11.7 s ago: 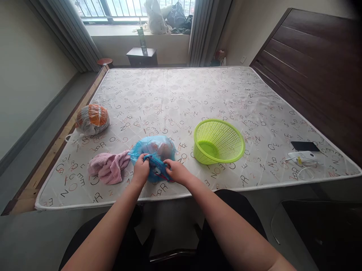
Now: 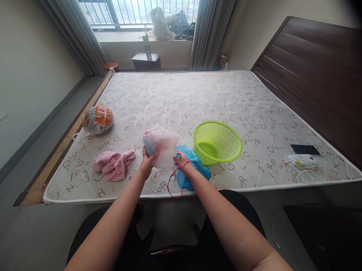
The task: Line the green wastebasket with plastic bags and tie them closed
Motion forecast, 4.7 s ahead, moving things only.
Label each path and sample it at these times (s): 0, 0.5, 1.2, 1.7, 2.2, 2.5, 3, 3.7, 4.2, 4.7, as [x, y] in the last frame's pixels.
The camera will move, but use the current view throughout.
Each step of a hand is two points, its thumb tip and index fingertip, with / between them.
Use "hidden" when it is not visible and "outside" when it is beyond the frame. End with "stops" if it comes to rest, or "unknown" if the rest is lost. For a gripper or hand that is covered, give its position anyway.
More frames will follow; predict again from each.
blue plastic drawstring bag: [192, 167] [193, 167] [193, 164] [190, 165] [185, 169] [186, 169] [187, 169] [184, 169] stops
small translucent white bag with contents: [161, 145] [153, 149] [155, 144] stops
left hand: [158, 153]/[148, 145] [161, 159]/[151, 153] [156, 157]/[151, 153] [163, 156]/[166, 160] [160, 163]/[157, 165] [162, 160]/[159, 160] [176, 177]/[175, 172] [160, 172]/[157, 167] [155, 169]/[152, 162] [158, 171]/[155, 172]
right hand: [173, 157]/[175, 154] [182, 153]/[190, 148] [191, 159]/[188, 158] [169, 162]/[167, 168] [158, 196]/[160, 201] [159, 194]/[160, 198] unknown

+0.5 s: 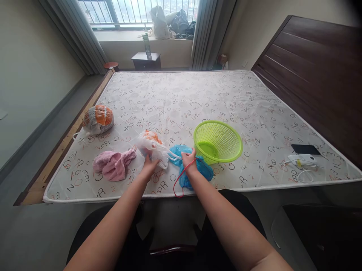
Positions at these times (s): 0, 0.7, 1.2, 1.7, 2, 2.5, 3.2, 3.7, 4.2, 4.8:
blue plastic drawstring bag: [193, 166] [194, 163] [190, 164] [185, 169] [186, 169] [187, 169] [184, 169] stops
left hand: [161, 158]/[151, 153] [156, 157]/[151, 153] [163, 156]/[166, 160] [160, 163]/[157, 165] [162, 160]/[159, 160] [176, 176]/[175, 171] [160, 171]/[157, 167] [156, 168]/[152, 162] [158, 171]/[155, 171] [160, 173]/[158, 170]
right hand: [182, 152]/[191, 148] [191, 158]/[188, 158] [169, 162]/[167, 168] [158, 196]/[160, 201] [159, 194]/[160, 198] unknown

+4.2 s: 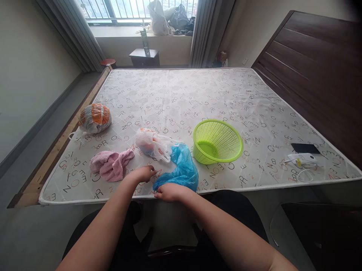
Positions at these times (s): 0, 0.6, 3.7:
pink towel: [112, 164] [112, 164] [116, 172]
left hand: [157, 171]/[154, 171] [159, 174]/[157, 170] [113, 173]/[115, 166]
right hand: [155, 196]/[160, 200] [155, 196]/[160, 199] [169, 183]/[167, 180]

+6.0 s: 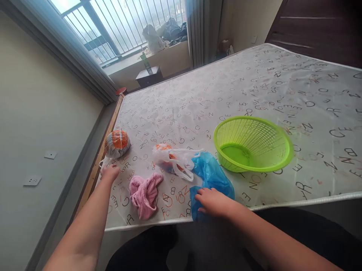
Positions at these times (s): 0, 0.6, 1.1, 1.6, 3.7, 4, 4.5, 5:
white plastic bag with orange print: [117, 145] [120, 141] [119, 182] hidden hidden hidden outside outside
right hand: [200, 211]/[197, 203] [203, 199]/[199, 201] [179, 243]/[173, 203] unknown

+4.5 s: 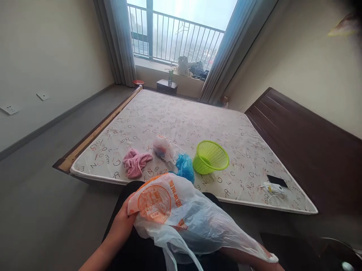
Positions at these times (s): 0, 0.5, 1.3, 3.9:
white plastic bag with orange print: [173, 212] [164, 202] [158, 200] [171, 178]
pink towel: [136, 163] [136, 163] [136, 163] [217, 164]
left hand: [141, 206]/[137, 194] [138, 208]/[140, 195] [136, 202]/[133, 188] [161, 206]/[159, 204]

